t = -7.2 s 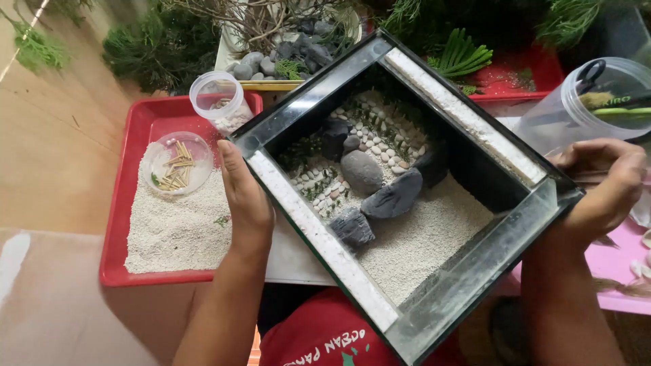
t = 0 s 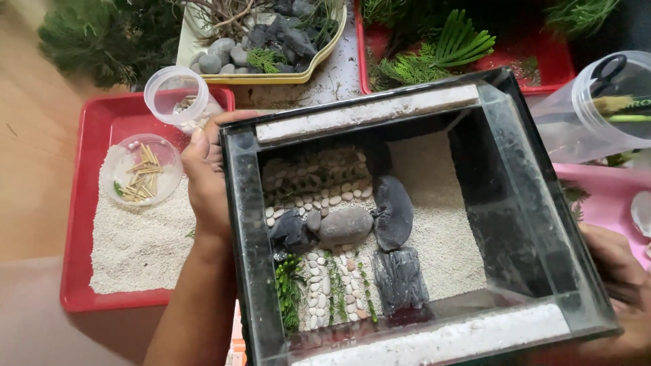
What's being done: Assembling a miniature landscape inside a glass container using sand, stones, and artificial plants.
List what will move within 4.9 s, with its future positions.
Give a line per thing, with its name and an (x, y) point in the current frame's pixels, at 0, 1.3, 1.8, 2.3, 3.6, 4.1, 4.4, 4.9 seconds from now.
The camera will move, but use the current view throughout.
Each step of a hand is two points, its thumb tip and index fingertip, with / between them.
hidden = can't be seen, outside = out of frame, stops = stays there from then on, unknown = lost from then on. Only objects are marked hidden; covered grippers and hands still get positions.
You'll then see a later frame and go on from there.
glass tank with miniature landscape: (407, 224) (376, 223) (375, 214) (407, 213) (401, 178) (387, 199) stops
long metal tweezers: hidden (613, 110) (602, 35) (571, 4) hidden hidden hidden (424, 105)
left hand: (195, 134)/(255, 116) (177, 292)/(193, 229) (221, 363)/(206, 277) (268, 324)/(259, 294) (287, 297)/(280, 282) (128, 222)/(123, 221) (108, 187)/(109, 174) (126, 169)/(131, 161)
right hand: (542, 281)/(569, 223) (610, 93)/(541, 103) (574, 26)/(512, 52) outside/(494, 22) unknown

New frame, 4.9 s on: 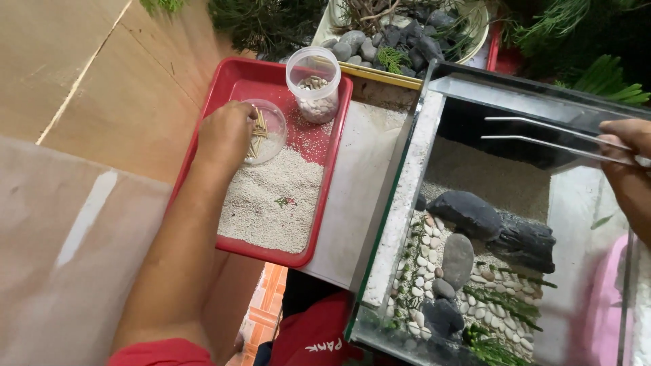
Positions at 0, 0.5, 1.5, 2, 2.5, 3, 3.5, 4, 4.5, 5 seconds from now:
glass tank with miniature landscape: (503, 224) (503, 224) (503, 224) (514, 245) (517, 232) (511, 231) (491, 231) (492, 228) (483, 217) (494, 227)
long metal tweezers: (570, 140) (561, 143) outside outside outside outside outside outside outside outside
left hand: (249, 123)/(254, 117) (247, 128)/(253, 127) (356, 190)/(355, 161) outside/(383, 259) (406, 333)/(390, 257) (355, 254)/(371, 205) (344, 182)/(372, 157) (348, 184)/(377, 161) (348, 181)/(360, 149) (343, 181)/(359, 151)
right hand: (605, 140)/(603, 124) (594, 147)/(594, 128) outside outside outside outside outside outside outside outside

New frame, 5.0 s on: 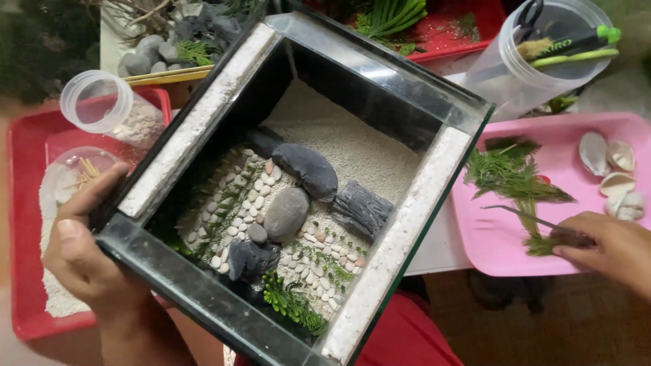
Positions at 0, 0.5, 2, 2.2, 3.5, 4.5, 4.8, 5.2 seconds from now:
long metal tweezers: (544, 224) (608, 174) (481, 15) (333, 22) (447, 118) (344, 110) (339, 110) (335, 109)
green needle plant sprig: (542, 246) (588, 222) (377, 101) (291, 100) (285, 75) hidden hidden hidden
left hand: (66, 225)/(116, 176) outside/(62, 176) (322, 194)/(316, 93) (322, 147)/(306, 67) (286, 68)/(287, 68) (286, 68)/(298, 77) stops
right hand: (556, 252)/(554, 230) (593, 219)/(595, 222) (426, 101)/(400, 84) (332, 106)/(306, 93) (505, 143)/(486, 109) (390, 120)/(383, 124) (381, 122)/(374, 125) (389, 127)/(368, 127)

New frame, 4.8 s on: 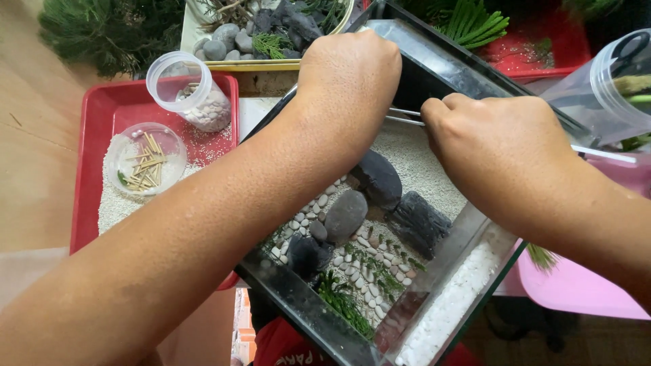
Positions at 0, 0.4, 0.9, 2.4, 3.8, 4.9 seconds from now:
long metal tweezers: (419, 119) (414, 118) (404, 103) (498, 124) (493, 123) (488, 126)
left hand: (369, 70)/(376, 79) (366, 72)/(377, 81) (395, 19)/outside (380, 4)/(359, 7) (380, 14)/(356, 14) (381, 19)/(357, 14)
right hand: (462, 136)/(454, 138) (468, 142)/(446, 139) (459, 144)/(435, 128) (435, 128)/(414, 128) (428, 129)/(409, 128) (428, 133)/(408, 132)

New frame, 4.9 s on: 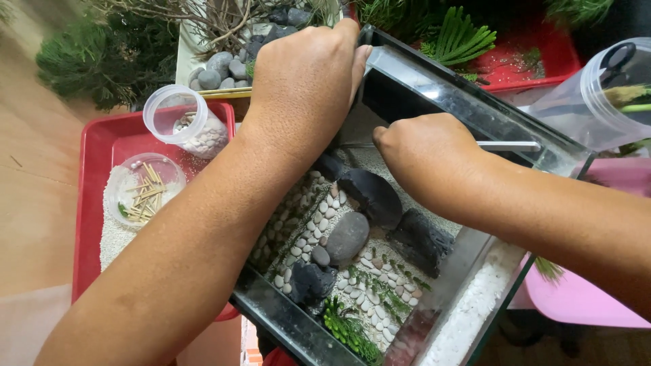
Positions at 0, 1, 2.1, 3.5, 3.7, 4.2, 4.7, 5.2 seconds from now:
left hand: (367, 50)/(343, 48) (369, 54)/(347, 54) (369, 56)/(346, 56) (368, 57)/(347, 60) (369, 58)/(347, 60) (370, 59)/(348, 61) (378, 66)/(357, 71) (362, 129)/(366, 133)

